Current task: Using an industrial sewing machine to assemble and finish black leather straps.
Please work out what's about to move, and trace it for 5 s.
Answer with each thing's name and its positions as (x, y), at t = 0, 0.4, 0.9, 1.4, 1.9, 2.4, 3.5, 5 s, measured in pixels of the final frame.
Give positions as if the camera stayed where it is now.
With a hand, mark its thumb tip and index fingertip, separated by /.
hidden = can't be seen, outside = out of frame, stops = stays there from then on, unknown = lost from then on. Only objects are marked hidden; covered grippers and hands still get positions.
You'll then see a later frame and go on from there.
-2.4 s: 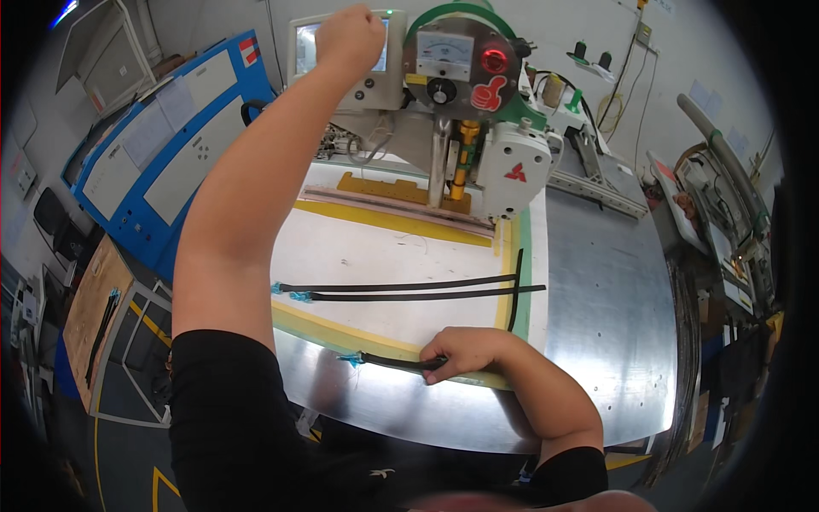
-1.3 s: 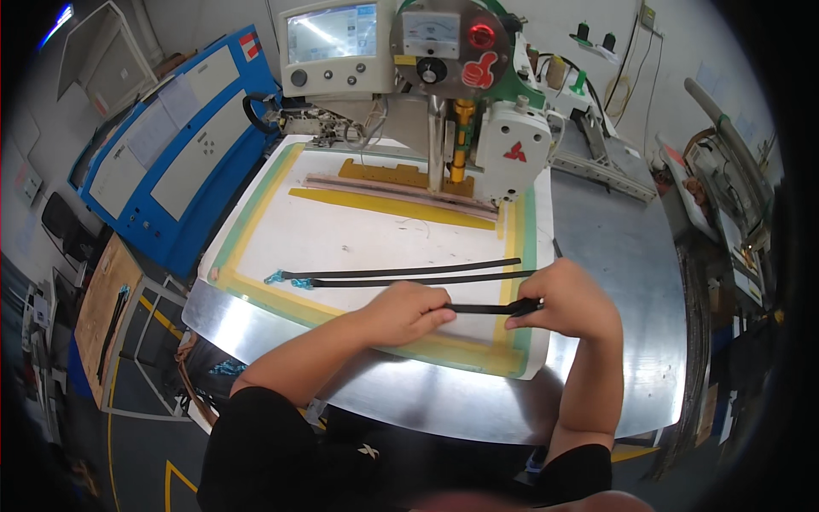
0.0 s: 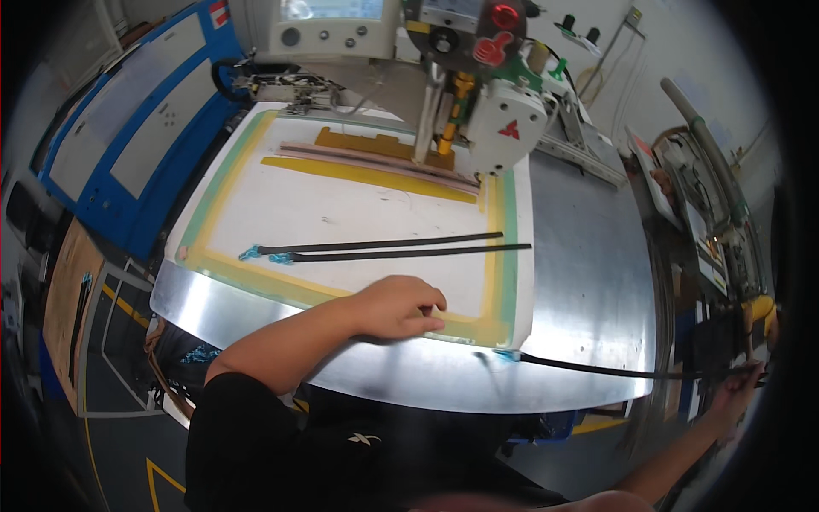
black leather strap with blue clasp: (627, 372) (678, 445) hidden hidden hidden hidden hidden hidden
black leather strap with blue clasp: (377, 243) (377, 243) (402, 223) (397, 232) (393, 242) (421, 263) (479, 261) (490, 285)
black leather strap with blue clasp: (402, 253) (402, 253) (432, 235) (429, 242) (426, 250) (438, 270) (531, 302) (531, 302)
small thread snips: hidden hidden (672, 455) (622, 446) hidden hidden (471, 299) (471, 294)
left hand: (434, 323)/(435, 311) (390, 250)/(390, 222) (390, 243)/(398, 224) unknown

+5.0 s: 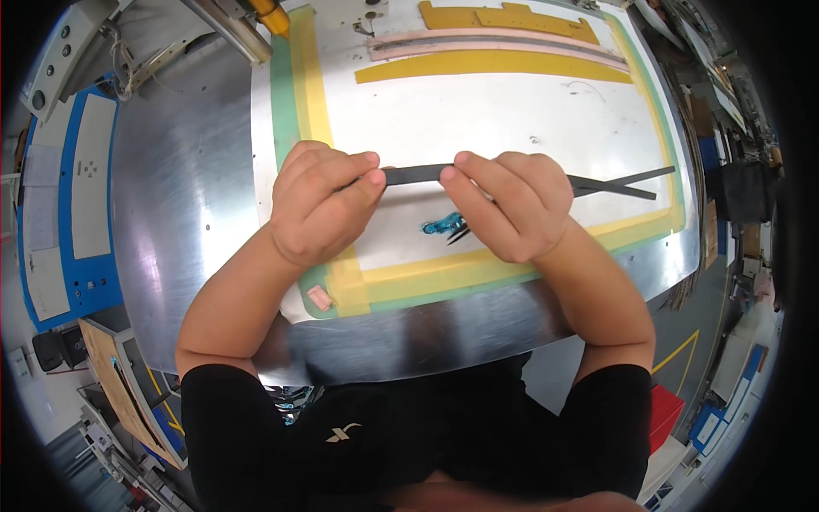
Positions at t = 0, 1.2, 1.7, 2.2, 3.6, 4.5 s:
black leather strap with blue clasp: (493, 174) (502, 82) (489, 39) (495, 37) (486, 41) (504, 34)
small thread snips: (461, 232) (436, 102) (407, 58) (406, 60) hidden hidden
left hand: (373, 176)/(378, 177) (367, 74)/(350, 53) (354, 68)/(371, 52) (345, 71)/(369, 53) (371, 75)/(378, 64) (367, 65)/(381, 44)
right hand: (463, 175)/(458, 173) (449, 96)/(435, 91) (433, 51)/(411, 48) (427, 51)/(401, 49) (437, 44)/(453, 15) (432, 39)/(456, 12)

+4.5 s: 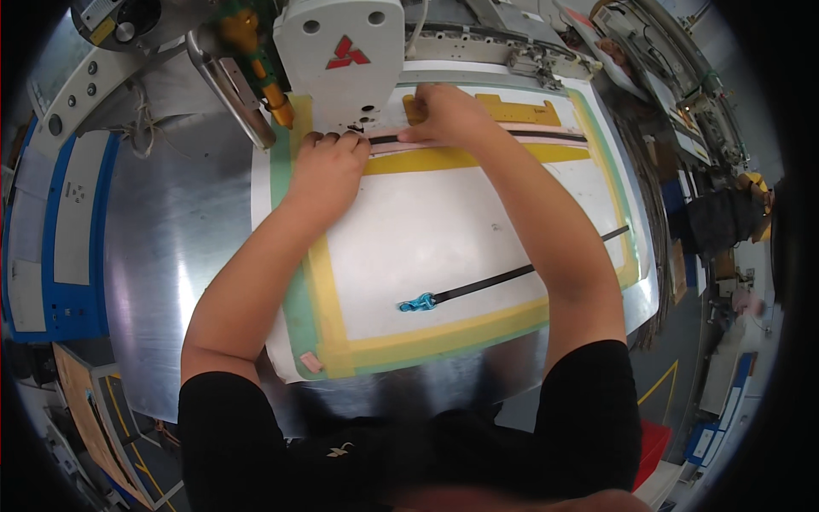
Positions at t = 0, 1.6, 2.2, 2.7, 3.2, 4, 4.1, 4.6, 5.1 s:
small thread snips: hidden hidden hidden (377, 152) (386, 136) (369, 140) (371, 139) (426, 98) (408, 103)
left hand: (347, 163)/(360, 143) (377, 170)/(368, 135) (370, 170)/(362, 153) (362, 171)/(351, 167) (361, 171)/(349, 168) (361, 173)/(350, 167) (361, 173)/(350, 168) (372, 175)/(361, 143) (379, 174)/(360, 131)
right hand: (404, 138)/(427, 109) (592, 141)/(595, 137) (412, 132)/(414, 126) (386, 145)/(396, 142) (381, 145)/(383, 142) (369, 147)/(381, 142) (369, 150)/(382, 142) (416, 109)/(433, 113) (404, 110)/(421, 105)

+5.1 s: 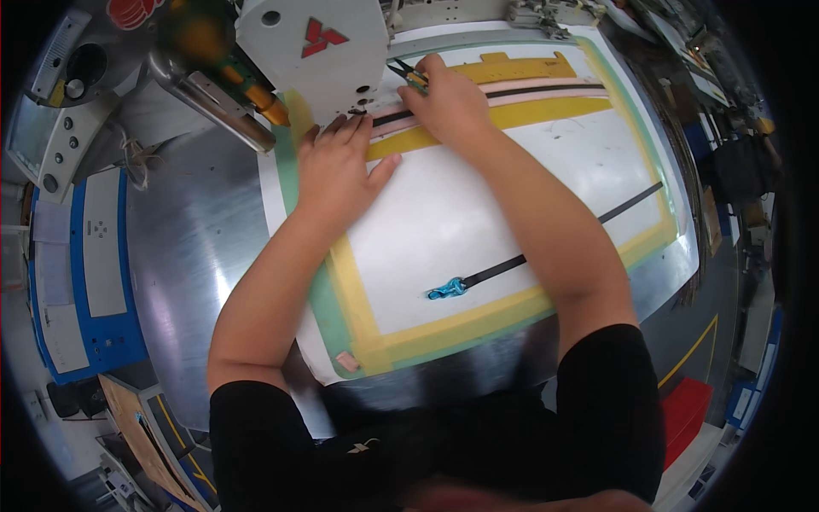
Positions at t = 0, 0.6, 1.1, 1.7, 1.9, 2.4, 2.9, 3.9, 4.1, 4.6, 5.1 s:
black leather strap with blue clasp: (490, 95) (483, 97) (477, 93) (483, 95) (475, 100) (478, 98) (486, 104) (485, 98) (488, 100) (482, 96) (462, 98)
small thread snips: (411, 77) (401, 121) (404, 123) (402, 129) (395, 134) (407, 138) (411, 128) (420, 116) (422, 117) (455, 109) (436, 114)
left hand: (393, 156)/(366, 114) (390, 153)/(361, 140) (376, 153)/(357, 154) (376, 153)/(360, 126) (379, 160)/(364, 146) (392, 160)/(374, 138) (404, 153)/(381, 141) (398, 149)/(374, 137) (399, 149)/(374, 133) (392, 151)/(369, 138) (389, 150)/(370, 137)
right hand: (408, 84)/(426, 76) (416, 123)/(401, 112) (418, 120)/(394, 114) (415, 120)/(391, 115) (414, 130)/(407, 124) (420, 128)/(412, 121) (424, 122)/(415, 117) (436, 116)/(419, 112) (437, 116)/(420, 110) (470, 109)/(453, 103) (452, 113)/(435, 107)

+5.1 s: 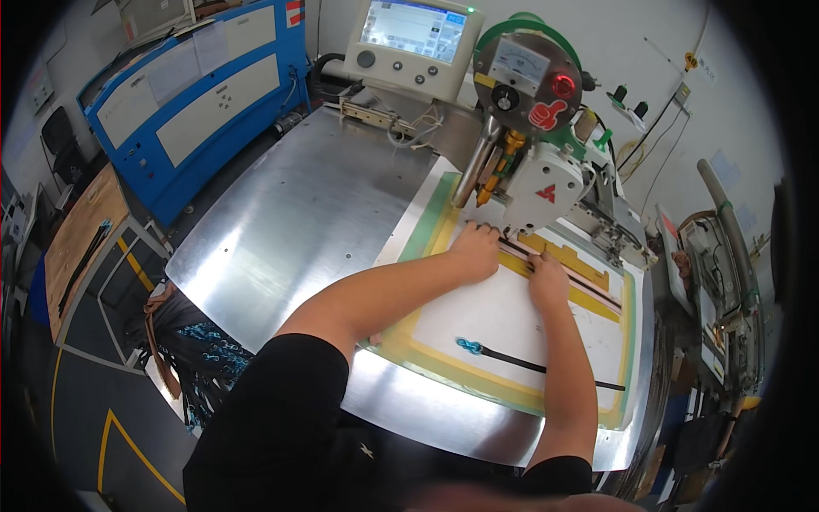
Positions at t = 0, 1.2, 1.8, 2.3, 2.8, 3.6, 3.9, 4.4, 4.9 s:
black leather strap with blue clasp: (550, 266) (525, 254) (505, 242) (493, 237) (493, 238) (470, 227) (462, 223) (452, 219) (441, 212)
small thread snips: (530, 265) (548, 274) (528, 264) (519, 259) (534, 270) (514, 264) (525, 268) (529, 268) (519, 263)
right hand: (539, 271)/(532, 261) (554, 282)/(547, 270) (537, 272)/(530, 261) (530, 267)/(522, 259) (544, 277)/(536, 268) (525, 269)/(519, 259) (536, 273)/(526, 262) (540, 274)/(529, 263) (530, 271)/(521, 259)

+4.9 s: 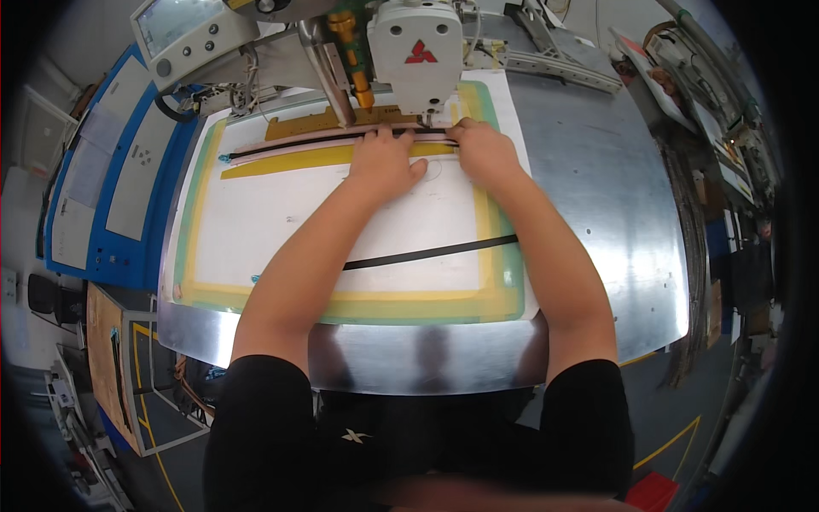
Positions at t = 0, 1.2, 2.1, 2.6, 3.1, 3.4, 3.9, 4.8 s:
black leather strap with blue clasp: (335, 138) (321, 140) (354, 135) (350, 137) (353, 136) (386, 136) (445, 128) (500, 130)
black leather strap with blue clasp: (403, 257) (403, 257) (403, 257) (403, 257) (403, 257) (403, 257) (515, 260) (515, 233)
small thread snips: (452, 143) (441, 145) (464, 132) (473, 126) (471, 136) (509, 142) (505, 259) (473, 131)
left hand: (420, 163)/(408, 134) (356, 165)/(343, 139) (293, 167)/(280, 143) (294, 168)/(280, 147) (300, 166)/(283, 146) (335, 163)/(315, 142) (383, 168)/(365, 138) (426, 166)/(416, 129)
right hand: (469, 146)/(452, 137) (458, 149)/(443, 133) (464, 137)/(474, 127) (472, 129)/(478, 120) (477, 142)/(474, 129) (511, 146)/(509, 133) (498, 275)/(497, 258) (472, 135)/(477, 129)

